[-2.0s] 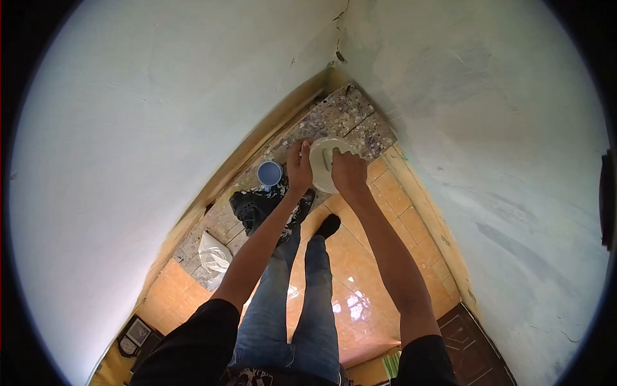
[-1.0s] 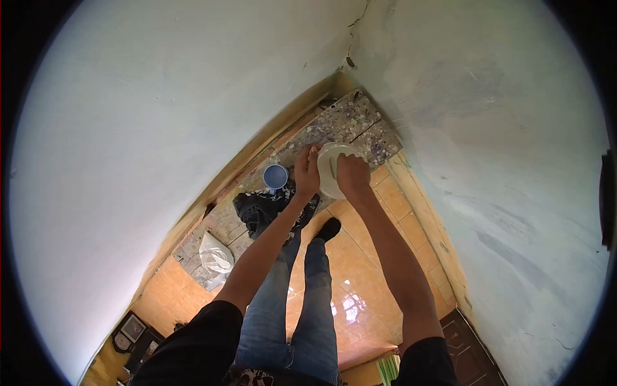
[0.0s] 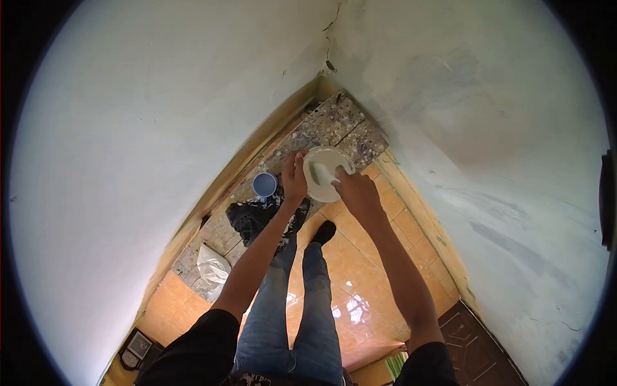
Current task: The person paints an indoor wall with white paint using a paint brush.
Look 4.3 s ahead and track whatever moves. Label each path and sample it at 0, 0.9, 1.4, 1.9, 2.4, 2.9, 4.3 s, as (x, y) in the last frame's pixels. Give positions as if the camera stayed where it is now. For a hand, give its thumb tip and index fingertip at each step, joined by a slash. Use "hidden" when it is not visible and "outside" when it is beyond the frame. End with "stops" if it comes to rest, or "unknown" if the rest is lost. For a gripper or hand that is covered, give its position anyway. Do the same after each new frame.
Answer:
wide paint brush with green and yellow bristles: (326, 176) (330, 182) (360, 199) (470, 326) outside hidden hidden
left hand: (300, 155)/(304, 154) (299, 155)/(307, 154) (290, 164)/(292, 162) (327, 237)/(333, 229) (418, 355)/(426, 331) outside/(386, 359) unknown
right hand: (334, 184)/(340, 175) (339, 196)/(346, 191) (363, 225)/(354, 229) (442, 349)/(430, 340) outside unknown

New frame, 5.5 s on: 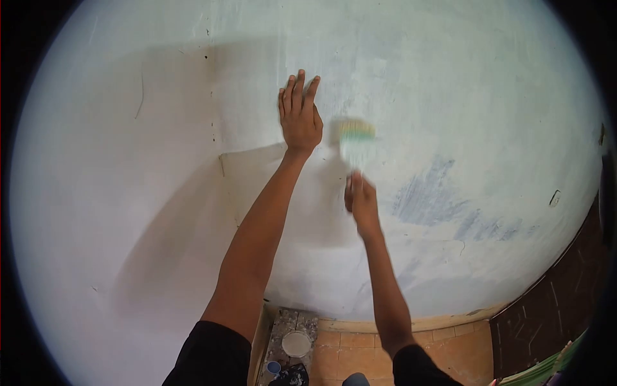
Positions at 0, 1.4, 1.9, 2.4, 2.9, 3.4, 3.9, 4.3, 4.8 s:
wide paint brush with green and yellow bristles: (357, 151) (357, 140) (363, 156) (375, 147) (378, 151) (385, 159) (391, 159) (400, 138) (394, 136)
right hand: (357, 171)/(349, 192) (356, 165)/(349, 181) (361, 176)/(351, 190) (373, 169)/(364, 185) (380, 170)/(369, 186) (387, 178)/(377, 194) (391, 180)/(381, 196) (400, 161)/(389, 177) (395, 159)/(380, 173)

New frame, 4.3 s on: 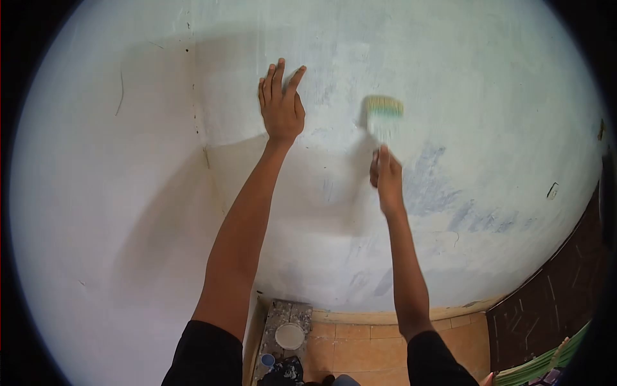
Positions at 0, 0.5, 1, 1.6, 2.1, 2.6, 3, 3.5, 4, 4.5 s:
wide paint brush with green and yellow bristles: (385, 124) (377, 122) (348, 108) (345, 110) (341, 117) (337, 124) (341, 94) (382, 106) (394, 115) (405, 101)
right hand: (385, 148)/(374, 165) (379, 146)/(364, 161) (354, 133)/(342, 147) (344, 132)/(335, 146) (339, 140)/(334, 154) (338, 145)/(333, 163) (343, 116)/(339, 137) (385, 126)/(374, 147) (395, 134)/(386, 158) (408, 126)/(397, 148)

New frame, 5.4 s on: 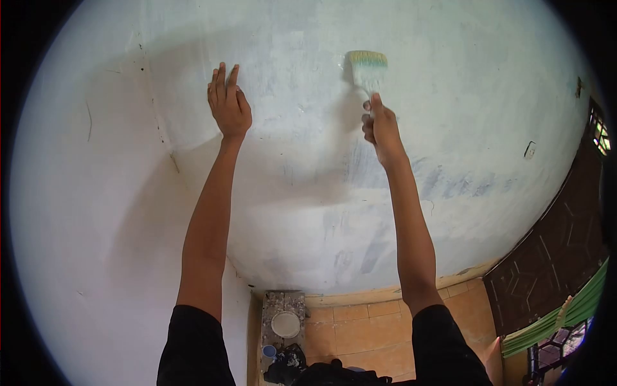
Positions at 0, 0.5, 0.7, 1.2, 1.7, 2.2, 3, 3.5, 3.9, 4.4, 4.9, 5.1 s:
wide paint brush with green and yellow bristles: (369, 76) (382, 73) (376, 122) (382, 133) (405, 132) (410, 145) (421, 133) (417, 142) (396, 195) (396, 204) (389, 213) (417, 169)
left hand: (236, 88)/(239, 67) (236, 88)/(238, 67) (235, 87)/(238, 65) (238, 87)/(238, 68) (247, 83)/(241, 70) (347, 239)/(347, 234) (356, 272)/(356, 268) (356, 259)/(356, 257) unknown
right hand: (377, 94)/(366, 114) (388, 92)/(380, 112) (379, 137)/(374, 155) (384, 148)/(376, 165) (406, 148)/(399, 164) (413, 160)/(406, 174) (423, 153)/(415, 168) (421, 157)/(413, 175) (398, 208)/(393, 224) (399, 215)/(393, 232) (392, 223)/(388, 240) (418, 180)/(413, 198)

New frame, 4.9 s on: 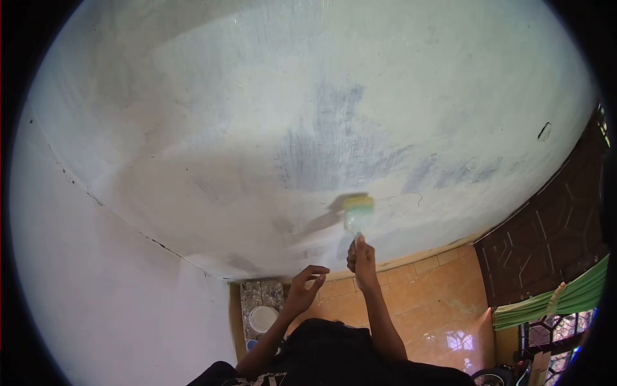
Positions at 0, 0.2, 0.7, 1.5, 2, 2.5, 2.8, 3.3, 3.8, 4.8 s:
wide paint brush with green and yellow bristles: (359, 219) (399, 166) (428, 168) (382, 210) (392, 209) (377, 214) (380, 192) (367, 197) (401, 193) (387, 204)
left hand: (324, 275)/(327, 271) (321, 282)/(324, 278) (348, 280)/(351, 277) (361, 261)/(362, 257) (370, 250)/(370, 247) (351, 251)/(353, 247) (344, 258)/(345, 254) (345, 267)/(346, 263) (341, 268)/(342, 265) (371, 271)/(371, 268)
right hand: (363, 234)/(357, 256) (400, 185)/(391, 210) (427, 186)/(416, 208) (387, 225)/(384, 243) (396, 223)/(392, 239) (379, 226)/(377, 243) (384, 205)/(379, 226) (374, 210)/(367, 232) (400, 208)/(392, 227) (393, 218)/(387, 236)

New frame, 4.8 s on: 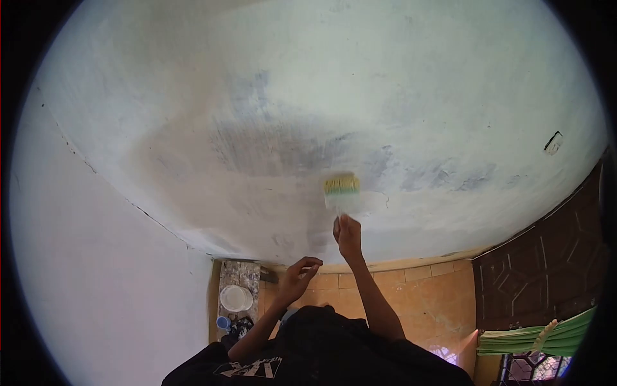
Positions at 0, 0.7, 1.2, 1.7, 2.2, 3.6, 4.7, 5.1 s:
wide paint brush with green and yellow bristles: (342, 199) (348, 204) (359, 194) (351, 185) (345, 188) (339, 203) (387, 172) (401, 191)
left hand: (316, 267)/(319, 264) (323, 258)/(325, 255) (322, 257)/(324, 254) (316, 254)/(318, 250) (310, 256)/(313, 251) (308, 258)/(311, 255) (315, 258)/(318, 255) (313, 260)/(317, 259)
right hand: (344, 215)/(340, 233) (351, 220)/(347, 239) (360, 211)/(354, 230) (354, 202)/(346, 223) (344, 213)/(342, 227) (343, 219)/(338, 238) (386, 188)/(376, 211) (399, 206)/(385, 226)

